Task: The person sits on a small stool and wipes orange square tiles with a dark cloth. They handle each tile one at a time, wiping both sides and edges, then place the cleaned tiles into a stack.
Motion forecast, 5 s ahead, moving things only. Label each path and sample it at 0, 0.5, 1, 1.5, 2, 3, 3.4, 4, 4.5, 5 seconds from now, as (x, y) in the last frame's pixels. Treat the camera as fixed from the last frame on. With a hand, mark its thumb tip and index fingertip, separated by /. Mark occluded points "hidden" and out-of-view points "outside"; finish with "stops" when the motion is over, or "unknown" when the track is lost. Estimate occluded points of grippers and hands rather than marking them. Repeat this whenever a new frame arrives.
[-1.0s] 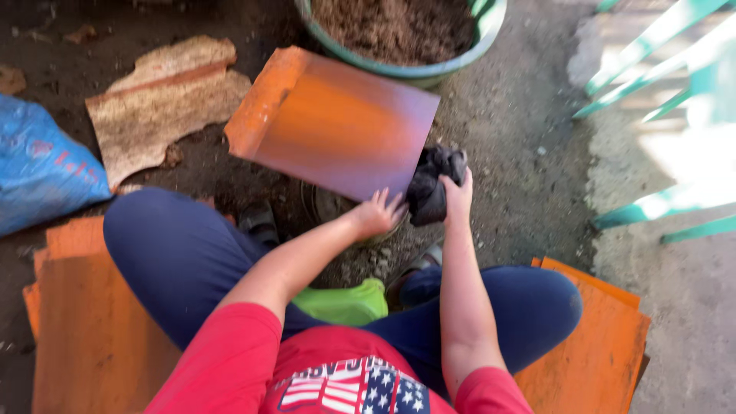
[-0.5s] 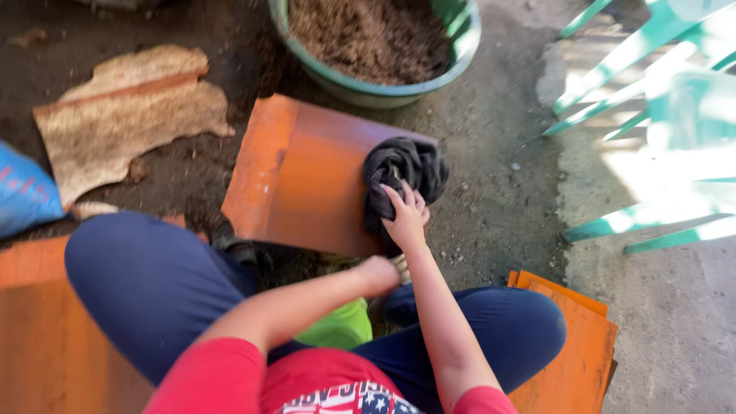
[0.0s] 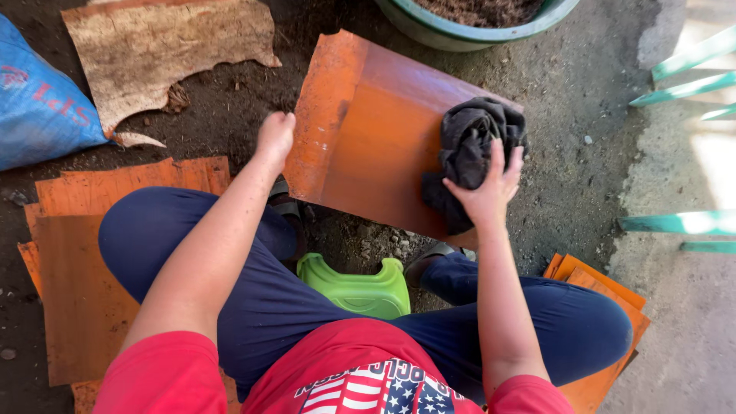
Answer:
orange square tile: (397, 138) (409, 152) (401, 148) (406, 142) (417, 139) (424, 148) (434, 139) (430, 131) (433, 138) (419, 145)
dark cloth: (477, 155) (350, 104) (541, 133) (546, 121) (401, 137) (347, 106) (389, 48) (380, 134) (374, 88) (388, 75)
left hand: (291, 113)/(291, 114) (297, 146)/(294, 137) (295, 141)/(291, 136) (308, 145)/(303, 140) (280, 142)/(317, 142) (298, 146)/(312, 147) (327, 154)/(330, 148) (334, 139)/(331, 139) (332, 141)/(328, 144) (317, 145)/(315, 148)
right hand: (449, 182)/(496, 143) (330, 145)/(326, 110) (555, 116)/(565, 119) (562, 124)/(583, 91) (381, 165)/(380, 120) (346, 118)/(321, 98) (389, 53)/(368, 26) (374, 149)/(349, 133) (362, 91)/(341, 83) (377, 77)/(364, 62)

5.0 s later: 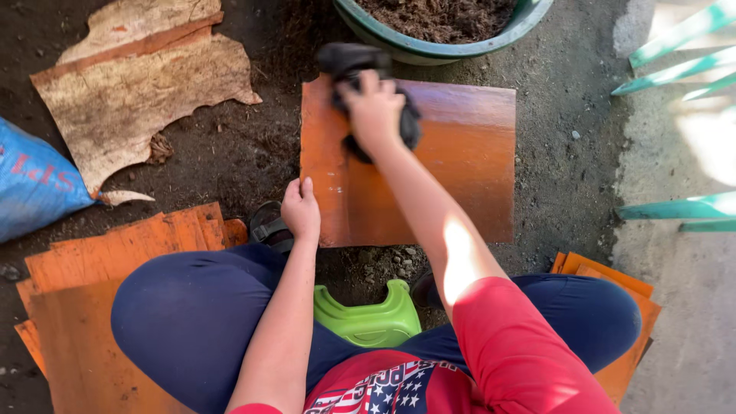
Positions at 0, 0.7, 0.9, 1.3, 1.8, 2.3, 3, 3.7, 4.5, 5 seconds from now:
orange square tile: (409, 163) (393, 172) (398, 167) (399, 159) (393, 160) (393, 157) (404, 163) (416, 157) stops
dark cloth: (370, 101) (488, 131) (526, 182) (406, 181) (470, 193) (501, 157) (551, 187) (351, 174) (388, 146) (347, 195)
left hand: (307, 178)/(305, 180) (288, 184)/(287, 186) (288, 178)/(286, 181) (283, 167)/(283, 173) (281, 170)/(285, 177) (287, 163)/(286, 173) (289, 161)/(293, 161) (263, 179)/(309, 166) (320, 213)/(316, 208) (321, 224)/(317, 208)
right hand: (359, 105)/(345, 91) (481, 123)/(474, 104) (531, 167)/(539, 153) (396, 191)/(389, 174) (457, 203)/(449, 188) (487, 159)/(502, 161) (542, 176)/(546, 159) (343, 200)/(317, 183) (365, 179)/(348, 133) (335, 230)/(312, 224)

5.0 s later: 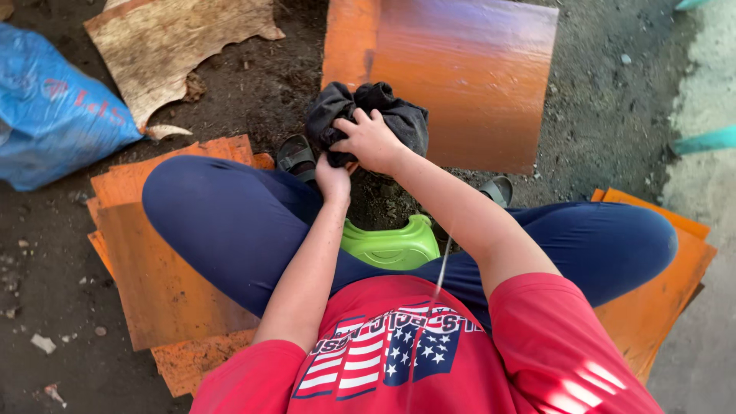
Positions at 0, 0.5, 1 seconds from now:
dark cloth: (368, 123) (583, 92) (369, 131)
left hand: (344, 158)/(340, 142) (316, 121)/(303, 120) (322, 94)/(320, 93)
right hand: (357, 159)/(334, 153) (566, 91)/(558, 88) (334, 151)/(329, 145)

